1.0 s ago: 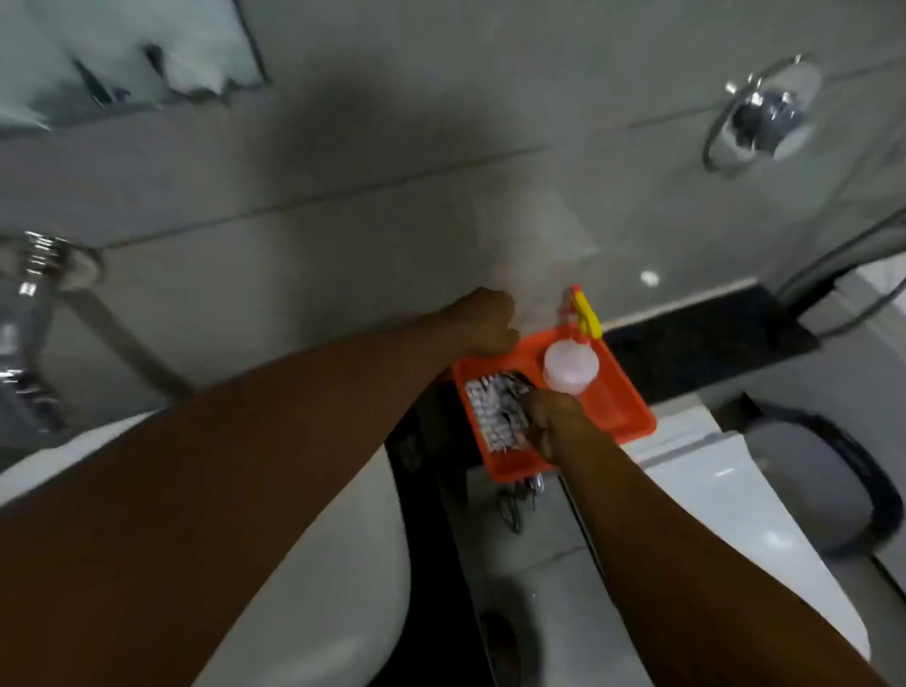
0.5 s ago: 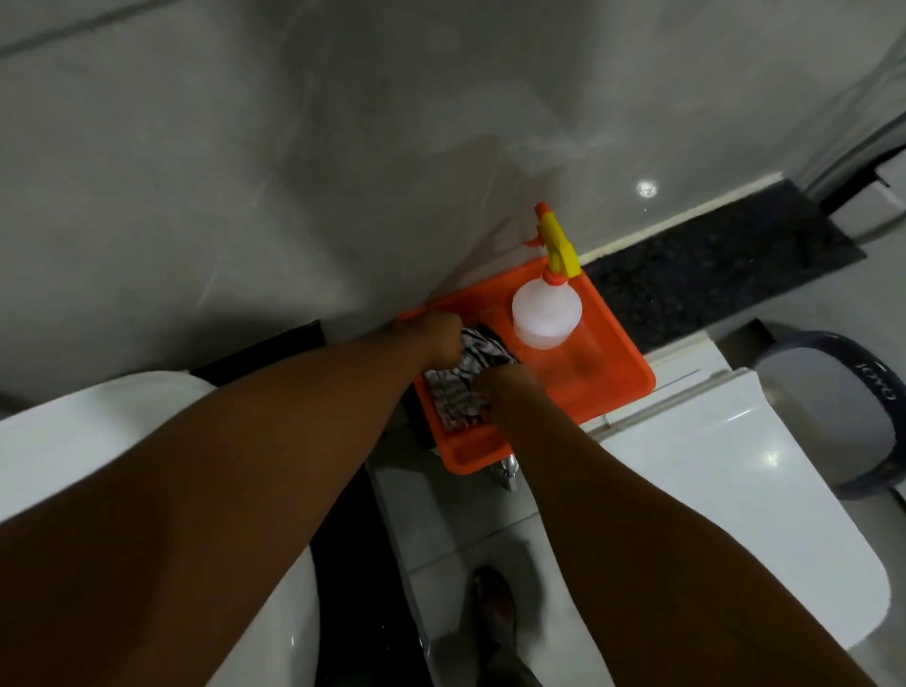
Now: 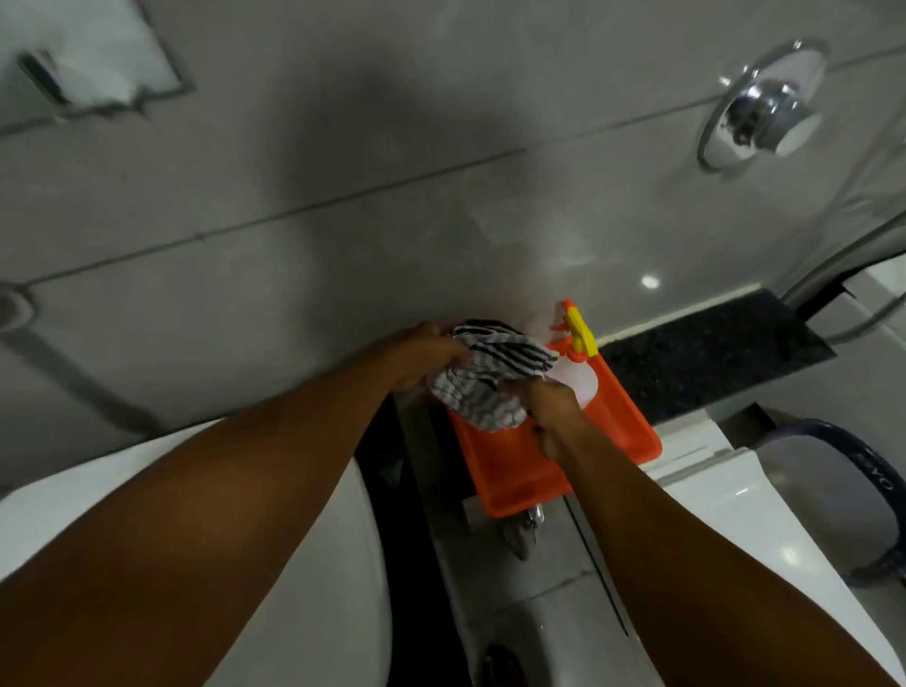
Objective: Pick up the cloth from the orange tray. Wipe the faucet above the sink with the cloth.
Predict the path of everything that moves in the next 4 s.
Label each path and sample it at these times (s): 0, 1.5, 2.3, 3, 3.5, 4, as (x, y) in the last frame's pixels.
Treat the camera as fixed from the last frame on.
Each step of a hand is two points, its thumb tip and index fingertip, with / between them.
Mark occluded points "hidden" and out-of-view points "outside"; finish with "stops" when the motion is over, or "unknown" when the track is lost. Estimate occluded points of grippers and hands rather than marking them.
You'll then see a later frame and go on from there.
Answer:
striped black and white cloth: (490, 373) outside outside outside outside outside
left hand: (469, 365)/(464, 349) outside (5, 306)/(25, 310) outside outside/(43, 438) outside
right hand: (497, 386)/(506, 384) (45, 232)/(41, 204) (134, 273)/(58, 189) (138, 272)/(80, 182) (132, 273)/(56, 179) (136, 273)/(52, 184)

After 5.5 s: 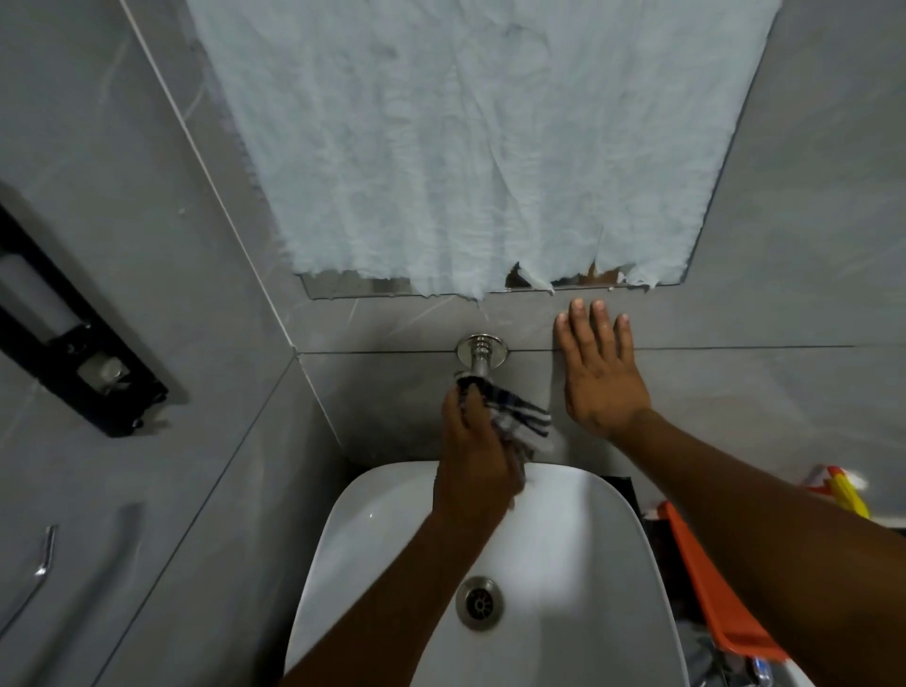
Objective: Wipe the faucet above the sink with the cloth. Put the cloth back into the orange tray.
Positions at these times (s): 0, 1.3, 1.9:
striped black and white cloth: (505, 418) (685, 551) (730, 570)
left hand: (519, 438)/(476, 389) (679, 508)/(678, 509) (743, 536)/(723, 526)
right hand: (576, 375)/(568, 315) (716, 561)/(699, 544) (743, 588)/(738, 587)

